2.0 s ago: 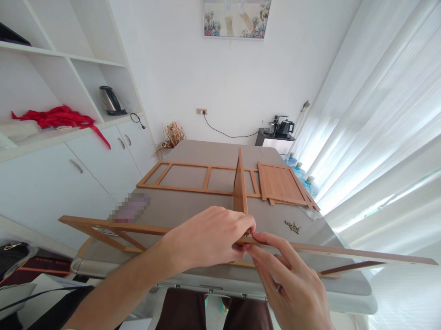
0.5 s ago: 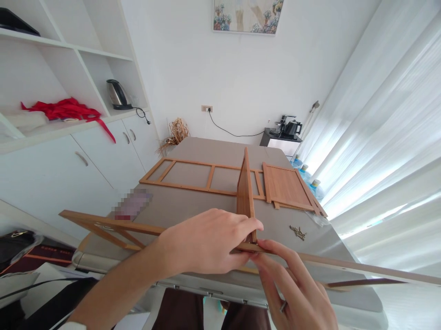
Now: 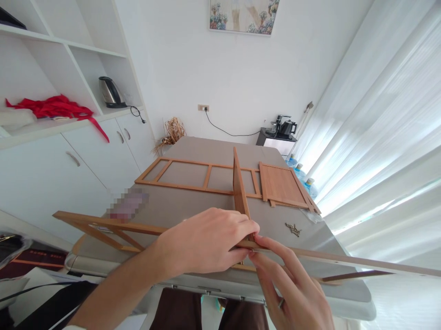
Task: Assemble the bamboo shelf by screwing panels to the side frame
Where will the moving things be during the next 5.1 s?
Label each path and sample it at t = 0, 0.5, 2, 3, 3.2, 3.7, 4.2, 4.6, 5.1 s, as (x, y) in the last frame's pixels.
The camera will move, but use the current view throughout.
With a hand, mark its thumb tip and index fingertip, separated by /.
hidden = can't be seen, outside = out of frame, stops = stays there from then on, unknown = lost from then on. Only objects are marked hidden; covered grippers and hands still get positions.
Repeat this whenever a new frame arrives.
bamboo shelf panel: (239, 186) (245, 187) (247, 188) (251, 190) (250, 191) (245, 190) (239, 190) stops
metal hex key: hidden hidden hidden (297, 284) (295, 271) (274, 277) (266, 266) (266, 266) (261, 263)
left hand: (249, 249)/(250, 248) (252, 249)/(252, 249) (250, 252)/(256, 248) (254, 256)/(255, 250) (254, 256)/(253, 250) (252, 253)/(253, 249) (250, 255)/(251, 249) (249, 254)/(252, 248) (249, 251)/(250, 250)
right hand: (269, 268)/(251, 255) (269, 268)/(253, 257) (269, 267)/(267, 256) (300, 288)/(289, 305) (300, 285)/(281, 271) (272, 283)/(266, 280) (266, 270)/(263, 276) (262, 273)/(260, 276) (265, 268)/(278, 248)

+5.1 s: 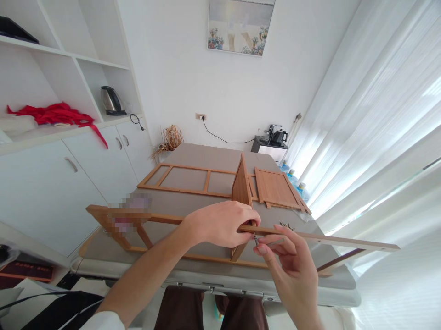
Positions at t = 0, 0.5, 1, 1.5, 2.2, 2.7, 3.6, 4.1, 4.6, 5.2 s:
metal hex key: (262, 244) (258, 245) (254, 242) (245, 247) (253, 237) (255, 230) (266, 232) (259, 237) (245, 242) (245, 238)
small metal screw: (255, 236) (255, 236) (255, 236) (255, 235) (252, 233) (253, 226) (260, 230) (256, 229) stops
right hand: (265, 247)/(274, 231) (263, 250)/(262, 251) (258, 253)/(252, 246) (252, 253)/(253, 248) (254, 246)/(254, 248) (257, 240)/(254, 240) (268, 240)/(264, 225) (265, 245)/(262, 244) (252, 243)/(252, 237) (250, 242)/(250, 238)

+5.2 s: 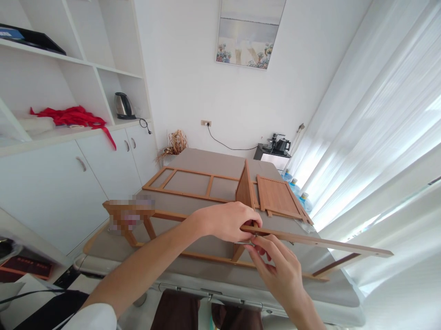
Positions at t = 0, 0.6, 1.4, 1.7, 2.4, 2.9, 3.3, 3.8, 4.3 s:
metal hex key: (246, 243) (258, 238) (256, 241) (257, 242) (260, 241) (260, 240) (260, 239) (260, 237) (256, 240)
right hand: (251, 247)/(251, 243) (259, 243)/(266, 231) (255, 247)/(256, 246) (256, 250)/(255, 251) (271, 250)/(260, 243) (274, 248)/(261, 241) (276, 250)/(261, 243) (285, 251)/(260, 242) (257, 248)/(252, 247)

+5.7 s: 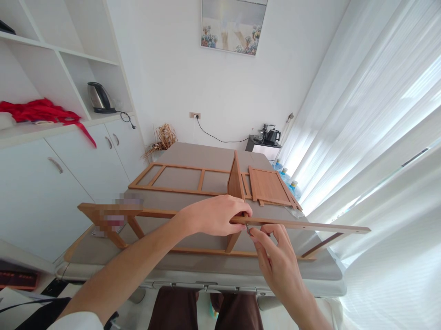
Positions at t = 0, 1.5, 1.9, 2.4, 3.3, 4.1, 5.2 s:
metal hex key: (249, 231) (250, 232) (250, 232) (250, 233) (250, 231) (242, 238) (250, 233)
right hand: (259, 240)/(249, 235) (261, 243)/(251, 236) (262, 241)/(251, 236) (264, 240)/(251, 235) (278, 242)/(252, 234) (241, 245)/(234, 244) (269, 241)/(252, 234)

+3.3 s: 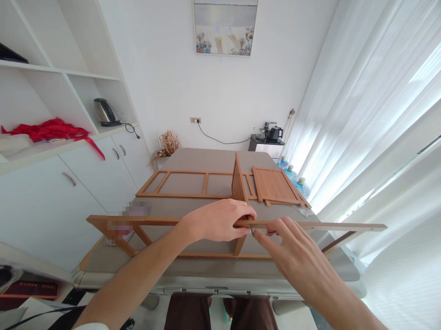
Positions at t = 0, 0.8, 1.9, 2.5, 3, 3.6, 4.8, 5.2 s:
metal hex key: (254, 234) (247, 242) (255, 236) stops
right hand: (284, 244)/(257, 237) (246, 248)/(239, 248) (275, 243)/(257, 237) (286, 247)/(257, 238) (285, 245)/(258, 238) (260, 247)/(253, 244) (276, 242)/(257, 235) (282, 242)/(258, 238)

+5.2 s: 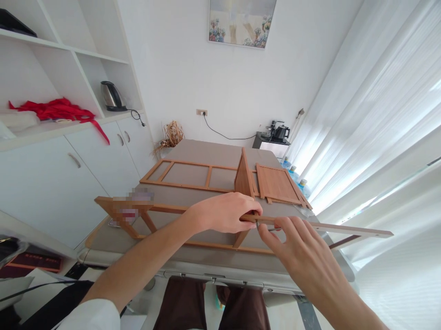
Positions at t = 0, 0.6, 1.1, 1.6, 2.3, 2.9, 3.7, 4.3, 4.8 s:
metal hex key: (260, 227) (257, 228) (250, 234) (264, 231) (260, 228) (260, 228) (260, 227) (254, 230) (254, 231)
right hand: (289, 237)/(264, 232) (263, 239)/(257, 239) (247, 238)/(239, 242) (278, 238)/(265, 230) (280, 237)/(261, 227) (282, 238)/(262, 229) (292, 237)/(264, 229) (253, 237)/(245, 238) (250, 235)/(243, 238)

